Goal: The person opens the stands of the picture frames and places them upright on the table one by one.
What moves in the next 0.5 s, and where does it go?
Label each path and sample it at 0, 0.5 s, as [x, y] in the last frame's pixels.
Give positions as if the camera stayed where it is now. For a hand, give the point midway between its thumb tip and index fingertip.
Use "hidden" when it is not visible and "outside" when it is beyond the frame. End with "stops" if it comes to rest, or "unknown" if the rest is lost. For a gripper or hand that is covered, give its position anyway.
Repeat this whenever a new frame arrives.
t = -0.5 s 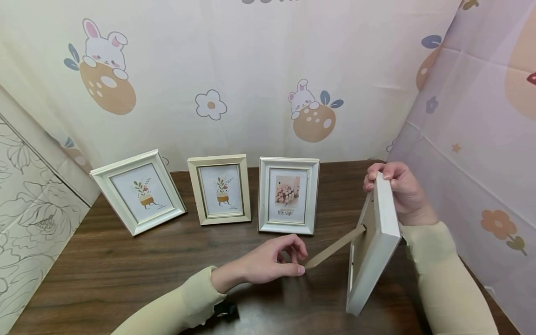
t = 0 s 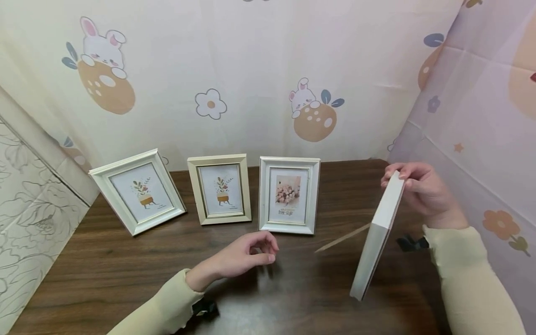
white picture frame with cardboard stand: [378, 232] [382, 212]
left hand: [284, 256] [258, 255]
right hand: [412, 181] [425, 172]

